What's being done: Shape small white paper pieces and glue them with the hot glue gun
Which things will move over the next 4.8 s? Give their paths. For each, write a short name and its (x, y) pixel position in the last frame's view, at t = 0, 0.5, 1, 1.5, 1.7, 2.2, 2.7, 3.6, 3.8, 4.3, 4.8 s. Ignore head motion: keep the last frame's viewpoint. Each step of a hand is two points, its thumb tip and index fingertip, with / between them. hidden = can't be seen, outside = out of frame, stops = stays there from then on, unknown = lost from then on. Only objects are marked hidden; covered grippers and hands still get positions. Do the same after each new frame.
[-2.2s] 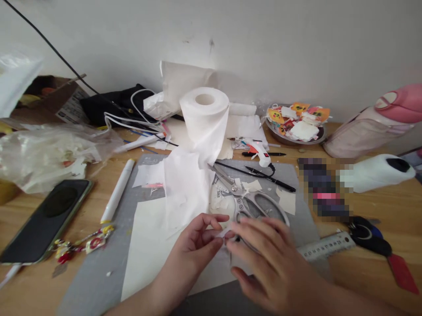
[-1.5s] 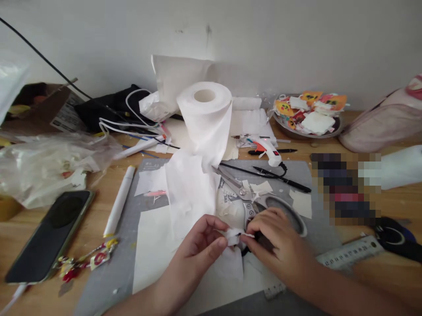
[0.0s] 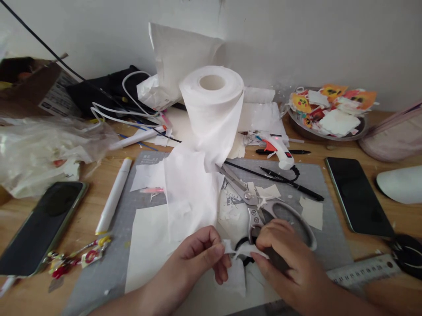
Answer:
small white paper piece: (240, 250) (226, 247) (221, 239) (221, 270) (217, 248) (215, 249) (213, 249) (230, 255) (228, 257) stops
left hand: (228, 244)/(223, 260) (218, 231)/(209, 238) (221, 232)/(212, 239) (226, 253)/(218, 247) (220, 255)/(213, 246) (217, 244)/(203, 242) (206, 234)/(222, 248) (214, 252)/(225, 263) (219, 255)/(230, 254) (228, 262)/(230, 246) (228, 263)/(231, 240)
right hand: (256, 252)/(265, 261) (255, 263)/(259, 273) (261, 271)/(260, 278) outside/(221, 305) outside/(226, 278) (248, 312)/(222, 275) (248, 306)/(223, 274) (255, 287)/(239, 253) (252, 295)/(232, 261) (248, 309)/(223, 279) (247, 302)/(227, 293)

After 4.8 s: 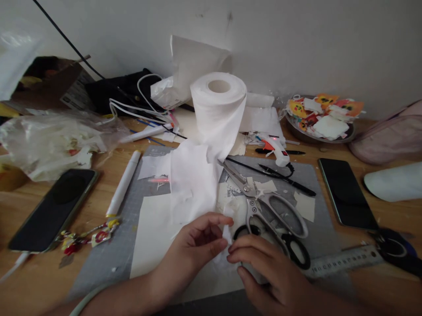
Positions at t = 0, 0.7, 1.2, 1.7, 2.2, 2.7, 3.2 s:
small white paper piece: (227, 235) (234, 239) (234, 239) (233, 239) (232, 235) (231, 226) (233, 222)
left hand: (228, 240)/(232, 222) (233, 258)/(241, 224) (231, 257)/(239, 223) (232, 255)/(239, 223) (230, 253)/(237, 221) (229, 249)/(234, 216) (229, 253)/(235, 217)
right hand: (245, 273)/(227, 264) (237, 255)/(236, 252) (241, 252)/(241, 257) (240, 249)/(242, 255) (242, 246)/(245, 254) (243, 244)/(245, 253) (239, 248)/(239, 254)

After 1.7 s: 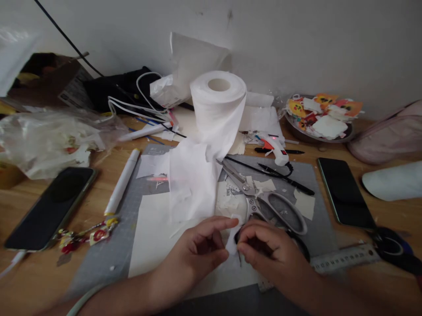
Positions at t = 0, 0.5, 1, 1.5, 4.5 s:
small white paper piece: (232, 237) (231, 233) (230, 224) (232, 221) (226, 200)
left hand: (230, 253)/(238, 221) (229, 251)/(236, 219) (228, 247)/(233, 215) (228, 251)/(234, 216) (219, 231)/(224, 204)
right hand: (239, 247)/(241, 254) (241, 244)/(244, 252) (242, 242)/(244, 251) (238, 246)/(238, 252) (266, 228)/(271, 213)

